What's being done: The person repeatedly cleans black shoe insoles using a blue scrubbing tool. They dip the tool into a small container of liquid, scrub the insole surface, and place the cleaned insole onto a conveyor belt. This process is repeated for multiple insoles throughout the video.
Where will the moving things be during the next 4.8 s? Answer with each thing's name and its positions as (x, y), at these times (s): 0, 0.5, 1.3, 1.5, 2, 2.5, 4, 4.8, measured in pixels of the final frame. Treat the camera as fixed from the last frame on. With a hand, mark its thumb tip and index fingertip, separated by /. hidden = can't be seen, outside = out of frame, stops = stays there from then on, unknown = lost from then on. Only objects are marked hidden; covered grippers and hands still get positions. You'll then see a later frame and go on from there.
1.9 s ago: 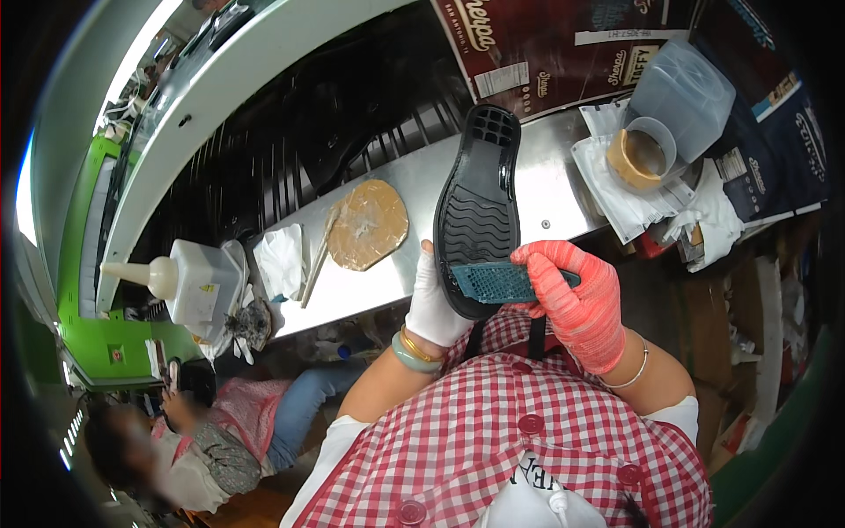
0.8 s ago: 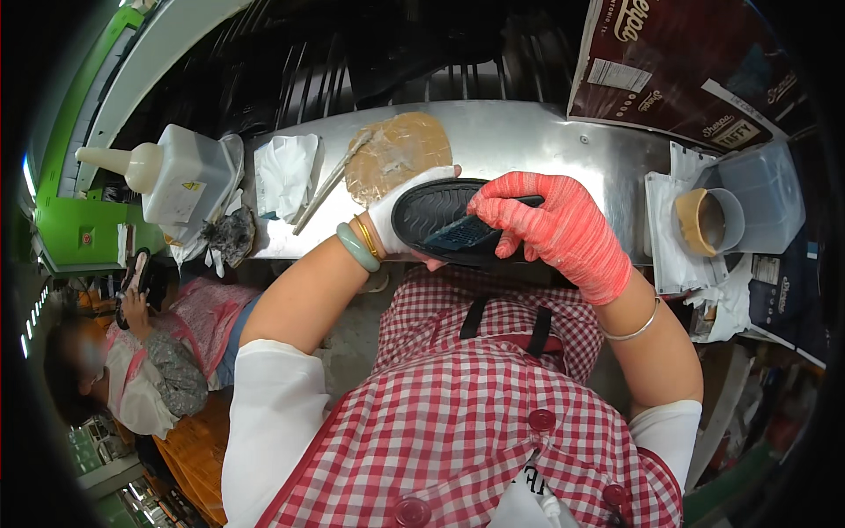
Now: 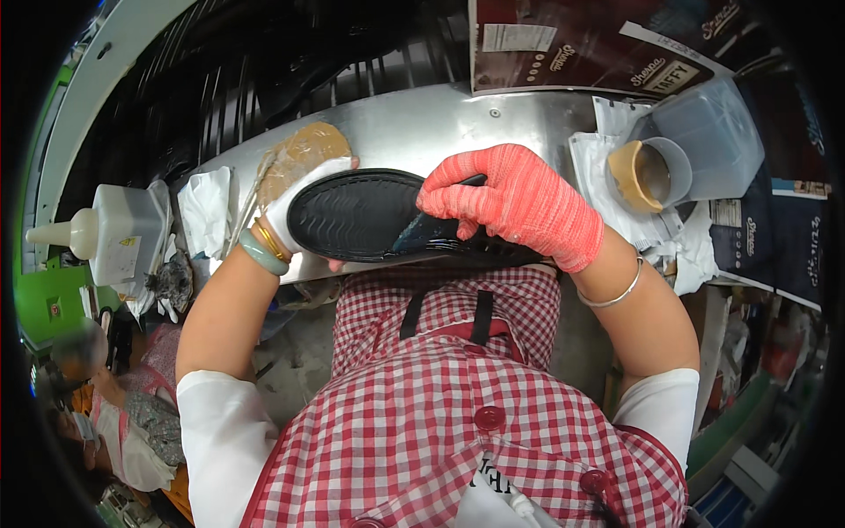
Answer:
blue scrubbing tool: (422, 230) (513, 240) (435, 262) (520, 218) (600, 195) (474, 159) (477, 140) (483, 140)
black shoe sole: (396, 218) (400, 217) (412, 224) (415, 213) (205, 99) outside stops
left hand: (334, 170)/(354, 175) (335, 161)/(359, 176) (338, 183)/(381, 205) (317, 225)/(383, 208) (48, 291)/(77, 188) (339, 171)/(381, 164) (442, 206)/(451, 186) (445, 209)/(454, 191)
right hand: (434, 203)/(430, 203) (537, 218)/(530, 221) (472, 293)/(462, 263) (592, 256)/(573, 212) (647, 237)/(639, 200) (489, 203)/(494, 177) (463, 195)/(445, 170) (452, 190)/(450, 160)

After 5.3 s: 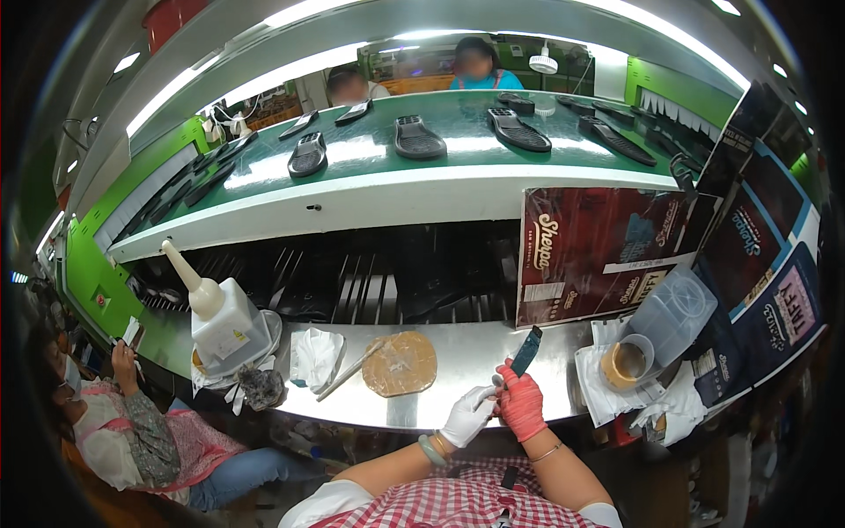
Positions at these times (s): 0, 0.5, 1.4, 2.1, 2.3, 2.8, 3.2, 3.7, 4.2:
left hand: (494, 401)/(502, 392) (492, 401)/(502, 392) (483, 403)/(490, 397) (471, 390)/(484, 398) (477, 394)/(486, 397) (476, 397)/(485, 401) (468, 392)/(485, 398) (481, 398)/(488, 400) (476, 403)/(484, 407)
right hand: (505, 392)/(500, 370) (504, 393)/(501, 370) (487, 400)/(497, 372) (478, 398)/(491, 368) (480, 398)/(493, 370) (483, 395)/(494, 371) (483, 396)/(494, 370) (482, 407)/(493, 371) (497, 391)/(498, 372)

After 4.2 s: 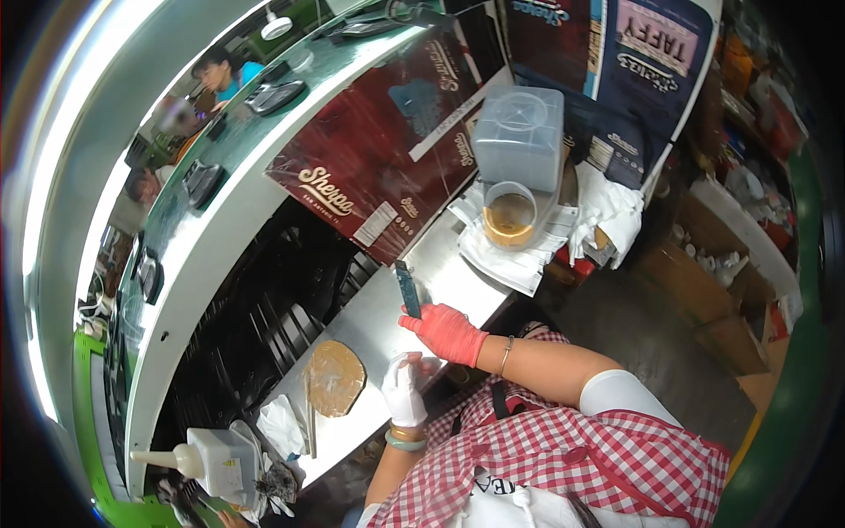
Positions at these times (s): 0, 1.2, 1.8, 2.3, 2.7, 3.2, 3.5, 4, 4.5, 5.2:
blue scrubbing tool: (409, 293) (415, 302) (422, 305) (415, 305) (415, 311) (523, 205) (514, 201) (522, 208) (524, 218) (426, 343)
black shoe sole: hidden hidden hidden hidden (109, 368) (423, 332) (428, 335) (421, 326) (414, 332) (404, 333)
left hand: (407, 364)/(419, 360) (119, 398)/(124, 403) (129, 383)/(131, 389) (105, 380)/(111, 382) (145, 418)/(132, 412) (432, 400)/(402, 374) (400, 367)/(428, 353) (398, 347)/(421, 329) (390, 354)/(412, 331) (356, 370)/(402, 336)
right hand: (420, 336)/(406, 320) (427, 339)/(412, 332) (433, 343)/(416, 334) (427, 343)/(411, 334) (435, 349)/(407, 326) (527, 195)/(526, 187) (517, 183)/(518, 181) (530, 187)/(528, 186) (542, 186)/(536, 193) (430, 317)/(426, 321)

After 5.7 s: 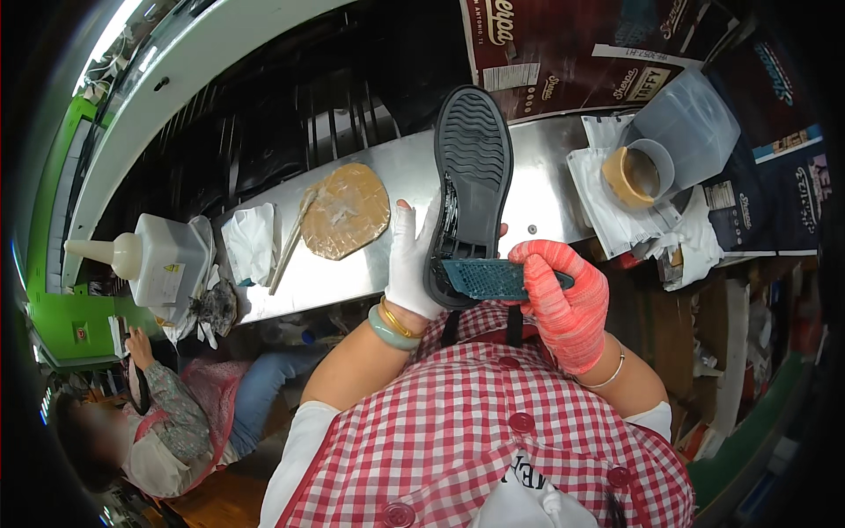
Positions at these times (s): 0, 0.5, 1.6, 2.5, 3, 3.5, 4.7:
blue scrubbing tool: (502, 279) (491, 292) (496, 298) (660, 185) (565, 230) (578, 200) (535, 297)
black shoe sole: (469, 195) (494, 234) (486, 295) (448, 247) (506, 189) (518, 203) (499, 206)
left hand: (396, 203)/(465, 186) (418, 199)/(497, 212) (431, 197)/(497, 257) (391, 263)/(444, 262) (440, 219)/(513, 206) (464, 279)/(522, 236) (434, 250)/(490, 225)
right hand: (528, 261)/(514, 256) (521, 260)/(504, 261) (521, 267)/(514, 274) (682, 174)/(672, 171) (616, 215)/(587, 206) (627, 194)/(601, 181) (568, 274)/(545, 275)

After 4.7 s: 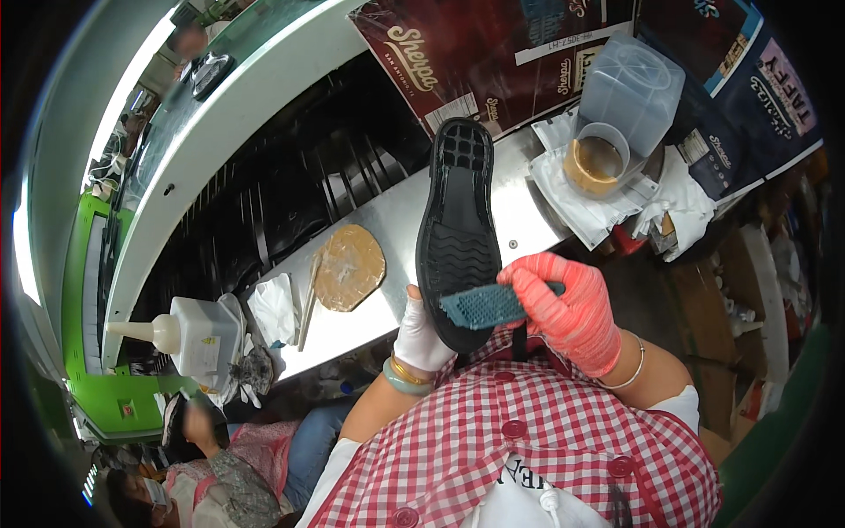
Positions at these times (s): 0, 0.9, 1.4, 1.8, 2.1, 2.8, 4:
blue scrubbing tool: (495, 304) (485, 282) (447, 318) (384, 306) (381, 293) (425, 270) (469, 215)
black shoe sole: (459, 234) (454, 238) (445, 263) (423, 298) (420, 294) (416, 281) (409, 286)
left hand: (408, 285)/(462, 251) (397, 280)/(463, 257) (380, 274)/(439, 256) (377, 267)/(429, 270) (376, 261)/(418, 278) (372, 254)/(395, 273) (355, 293)/(405, 284)
right hand: (517, 277)/(503, 283) (510, 252)/(495, 256) (463, 293)/(454, 297) (382, 282)/(387, 285) (377, 267)/(385, 272) (420, 244)/(424, 251) (513, 204)/(498, 192)

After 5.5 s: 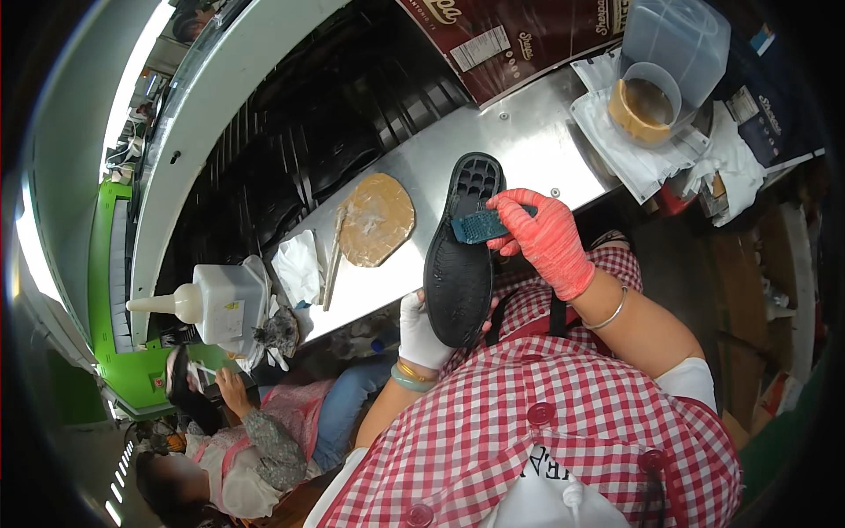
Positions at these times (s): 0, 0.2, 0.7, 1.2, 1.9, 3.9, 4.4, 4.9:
blue scrubbing tool: (486, 224) (484, 232) (474, 265) (576, 138) (534, 157) (681, 105) (677, 105) (627, 148)
black shoe sole: (463, 251) (466, 244) (469, 235) (365, 200) (175, 98) (175, 98) (175, 98) hidden
black shoe sole: hidden hidden hidden hidden hidden (486, 203) (502, 209) (511, 188)
left hand: (421, 290)/(464, 269) (424, 284)/(467, 263) (420, 276)/(468, 256) (285, 302)/(326, 243) (146, 183)/(142, 174) (451, 273)/(420, 228) (463, 222)/(501, 215) (469, 210)/(503, 190)
right hand: (502, 201)/(490, 207) (501, 206)/(489, 215) (487, 240)/(475, 248) (637, 146)/(604, 125) (551, 193)/(549, 170) (696, 99)/(686, 92) (691, 86)/(681, 88) (665, 117)/(647, 124)

